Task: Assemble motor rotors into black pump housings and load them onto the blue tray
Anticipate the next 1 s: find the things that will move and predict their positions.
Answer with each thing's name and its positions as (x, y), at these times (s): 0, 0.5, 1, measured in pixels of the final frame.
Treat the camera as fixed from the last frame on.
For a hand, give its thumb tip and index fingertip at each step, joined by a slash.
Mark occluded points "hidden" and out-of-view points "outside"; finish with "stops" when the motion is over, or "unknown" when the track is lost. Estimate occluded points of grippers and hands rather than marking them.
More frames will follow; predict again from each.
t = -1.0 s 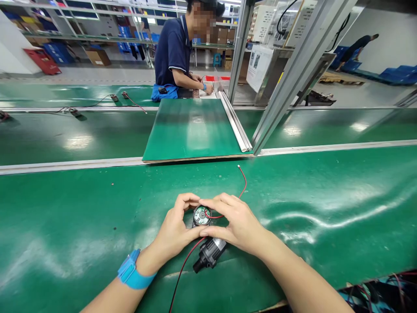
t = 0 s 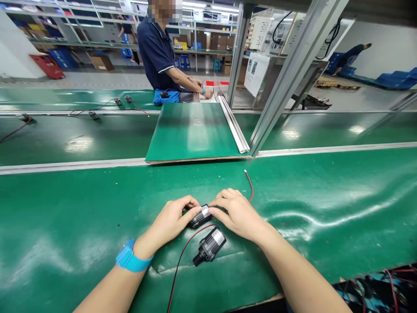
black pump housing: (201, 217) (203, 223) (208, 213)
assembled black pump with wires: (211, 245) (213, 249) (207, 236)
left hand: (202, 208)/(201, 210) (215, 241)/(211, 210) (191, 241)/(214, 207)
right hand: (207, 217)/(208, 213) (240, 208)/(243, 222) (230, 228)/(230, 216)

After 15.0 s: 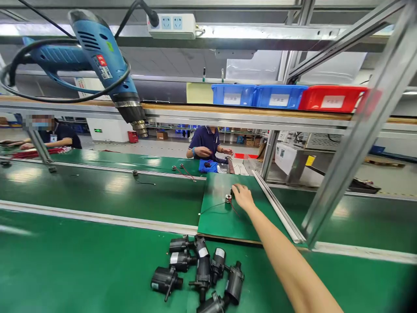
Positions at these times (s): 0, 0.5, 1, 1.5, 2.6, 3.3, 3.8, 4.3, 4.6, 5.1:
black pump housing: hidden hidden outside outside hidden hidden outside outside outside (322, 303)
motor rotor with wires: (233, 192) (227, 197) (240, 207) outside hidden hidden outside hidden hidden hidden
black pump housing: (234, 283) (234, 283) (234, 283) (234, 283) (234, 283) (234, 283) (234, 283) (234, 283) (234, 283) outside
motor rotor with wires: (229, 199) (231, 203) (234, 207) (238, 208) stops
right hand: (232, 188)/(233, 186) (221, 199)/(224, 197) (236, 211)/(238, 203) outside outside unknown

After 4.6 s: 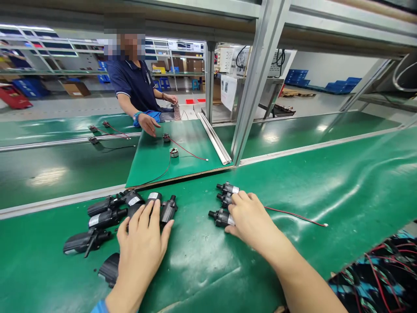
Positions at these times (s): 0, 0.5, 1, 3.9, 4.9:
black pump housing: (223, 218) (224, 198) hidden (229, 199) (229, 199)
black pump housing: (168, 211) (183, 239) (198, 252) (193, 250) (220, 216)
motor rotor with wires: (174, 153) (174, 153) (174, 153) (202, 241) hidden
left hand: (169, 221)/(161, 201) (166, 229)/(179, 221) (191, 269)/(207, 248) (199, 250)/(194, 236) (149, 245)/(130, 233)
right hand: (227, 229)/(231, 213) (222, 204)/(227, 192) (172, 168)/(177, 166) (198, 254)/(193, 226) (224, 229)/(233, 221)

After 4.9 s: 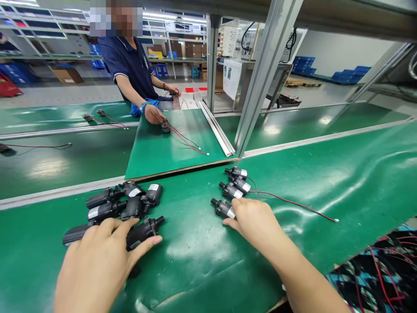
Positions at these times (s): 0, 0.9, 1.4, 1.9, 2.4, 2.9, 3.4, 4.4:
black pump housing: (143, 232) (186, 233) (188, 234) (190, 234) (192, 235) (195, 244) (190, 244) (189, 240)
motor rotor with wires: (166, 130) (166, 130) (163, 129) (163, 155) (183, 204) (198, 239) (195, 237) (191, 231)
motor rotor with wires: (164, 123) (164, 123) (163, 138) (161, 158) (162, 150) stops
left hand: (151, 237)/(131, 225) (182, 236)/(183, 217) unknown
right hand: (228, 221)/(237, 213) (163, 137)/(166, 130) (157, 132)/(160, 124) (162, 168)/(155, 155) (170, 225)/(176, 189) (190, 265)/(204, 232) (181, 273)/(201, 230) (200, 244)/(192, 225)

